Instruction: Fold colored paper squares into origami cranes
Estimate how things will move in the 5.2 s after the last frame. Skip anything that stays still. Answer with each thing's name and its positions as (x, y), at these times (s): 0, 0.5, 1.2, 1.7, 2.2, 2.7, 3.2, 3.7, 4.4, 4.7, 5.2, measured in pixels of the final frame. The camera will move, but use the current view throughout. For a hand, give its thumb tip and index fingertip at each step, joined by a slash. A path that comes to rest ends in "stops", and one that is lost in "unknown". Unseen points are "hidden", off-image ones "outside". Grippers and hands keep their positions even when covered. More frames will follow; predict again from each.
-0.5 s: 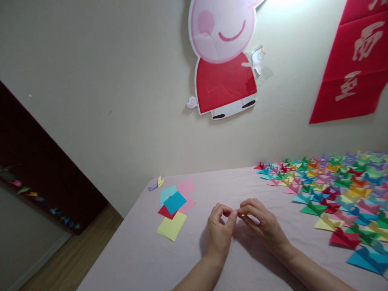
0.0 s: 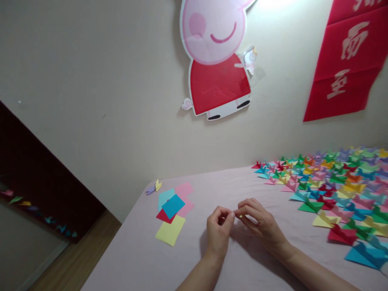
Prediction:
yellow origami crane: (238, 215) (240, 216) (244, 211) (245, 220) (237, 218) (235, 215) (238, 215) (235, 209) (235, 209) (235, 214) (238, 218)
left hand: (234, 213)/(233, 219) (238, 214)/(235, 219) (236, 214)/(237, 218) (242, 217)/(241, 221) (234, 209)/(231, 218) (231, 209)/(229, 219) (237, 214)/(233, 219) (237, 211)/(234, 215) (235, 213)/(226, 210) (236, 216)/(230, 208) (241, 223)/(237, 230)
right hand: (239, 213)/(237, 218) (240, 213)/(237, 218) (238, 211)/(240, 216) (239, 210)/(240, 213) (240, 211)/(240, 212) (238, 215)/(237, 216) (237, 212)/(244, 213) (236, 209)/(240, 213) (235, 213)/(237, 206) (235, 211)/(239, 219) (237, 211)/(240, 219)

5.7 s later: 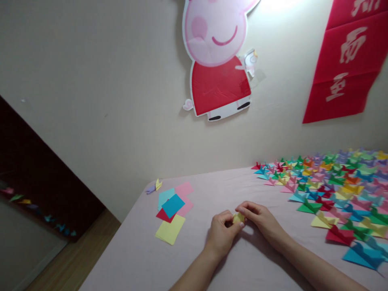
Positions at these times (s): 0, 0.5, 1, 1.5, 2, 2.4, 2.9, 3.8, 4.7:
yellow origami crane: (239, 217) (237, 213) (237, 207) (235, 209) (234, 210) (235, 213) (235, 213) (273, 188) (274, 188)
left hand: (243, 223)/(237, 232) (242, 219)/(238, 229) (239, 216)/(238, 223) (230, 205)/(236, 216) (234, 217)/(237, 216) (233, 212)/(235, 214) (237, 217)/(238, 211) (234, 220)/(234, 208) (233, 220)/(235, 209)
right hand: (237, 209)/(239, 216) (239, 205)/(241, 215) (240, 205)/(241, 210) (240, 210)/(240, 214) (239, 211)/(241, 216) (239, 212)/(241, 217) (238, 215)/(241, 222) (277, 183)/(282, 190) (276, 182)/(282, 190)

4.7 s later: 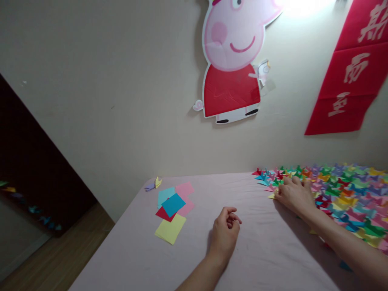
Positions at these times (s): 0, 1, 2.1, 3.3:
left hand: (235, 223)/(237, 212) (198, 208)/(201, 201) (171, 238)/(171, 233) (167, 187)/(166, 185)
right hand: (277, 189)/(282, 197) (239, 228)/(235, 228) (240, 227)/(238, 231) (241, 228)/(237, 231)

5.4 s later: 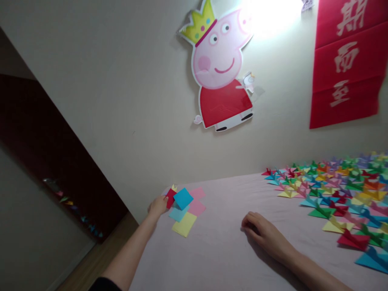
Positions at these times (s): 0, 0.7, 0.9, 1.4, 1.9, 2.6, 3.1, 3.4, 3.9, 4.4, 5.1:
red paper square: (171, 198) (257, 239) (252, 236) (251, 236) (252, 237) (251, 236) (252, 233) (253, 233) (254, 235) (253, 233) (249, 235)
left hand: (171, 197)/(168, 195) (249, 255)/(251, 232) (247, 265)/(249, 236) (249, 266)/(249, 243) (250, 266)/(249, 245) (254, 267)/(252, 243) (256, 264)/(252, 240) (257, 263)/(252, 240) (256, 264)/(252, 243) (259, 263)/(253, 238) (246, 264)/(236, 252)
right hand: (247, 228)/(245, 232) (267, 244)/(270, 252) (261, 234)/(263, 242) (253, 225)/(254, 230) (253, 226)/(252, 227) (254, 225)/(253, 228) (254, 232)/(248, 228) (255, 234)/(248, 226) (269, 232)/(259, 220) (259, 233)/(253, 225) (262, 234)/(251, 226)

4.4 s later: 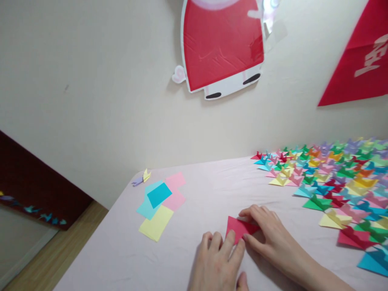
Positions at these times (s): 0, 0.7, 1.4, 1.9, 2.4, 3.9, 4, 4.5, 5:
red paper square: (240, 229) (237, 232) (236, 251) (251, 253) (244, 241) stops
left hand: (248, 270)/(242, 239) (233, 274)/(220, 258) (228, 267)/(227, 237) (227, 267)/(235, 253) (236, 269)/(239, 251) (259, 285)/(240, 249) (258, 284)/(240, 249) (259, 286)/(246, 246) (260, 286)/(244, 246)
right hand: (249, 232)/(242, 222) (252, 233)/(240, 224) (253, 241)/(247, 250) (264, 251)/(257, 260) (256, 236)/(260, 249) (256, 230)/(248, 236) (254, 229)/(248, 236) (254, 229)/(248, 234) (251, 234)/(248, 237)

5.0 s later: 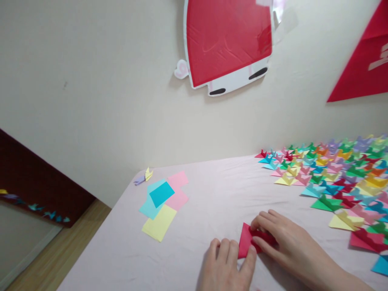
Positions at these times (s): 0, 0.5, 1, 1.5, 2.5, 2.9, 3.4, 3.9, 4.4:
red paper square: (250, 240) (253, 240) (256, 239) (256, 238) (253, 251) (257, 250) (245, 239) stops
left hand: (268, 288)/(251, 247) (269, 287)/(251, 246) (266, 286)/(251, 247) outside/(258, 251) (241, 274)/(237, 241) (247, 272)/(248, 242) outside/(234, 253) (245, 267)/(248, 252) (244, 269)/(247, 253)
right hand: (257, 234)/(254, 238) (260, 244)/(253, 238) (281, 247)/(255, 221) (267, 247)/(253, 230) (271, 249)/(256, 242) (264, 251)/(265, 259) (251, 230)/(256, 235) (249, 228)/(252, 234) (250, 228)/(247, 229)

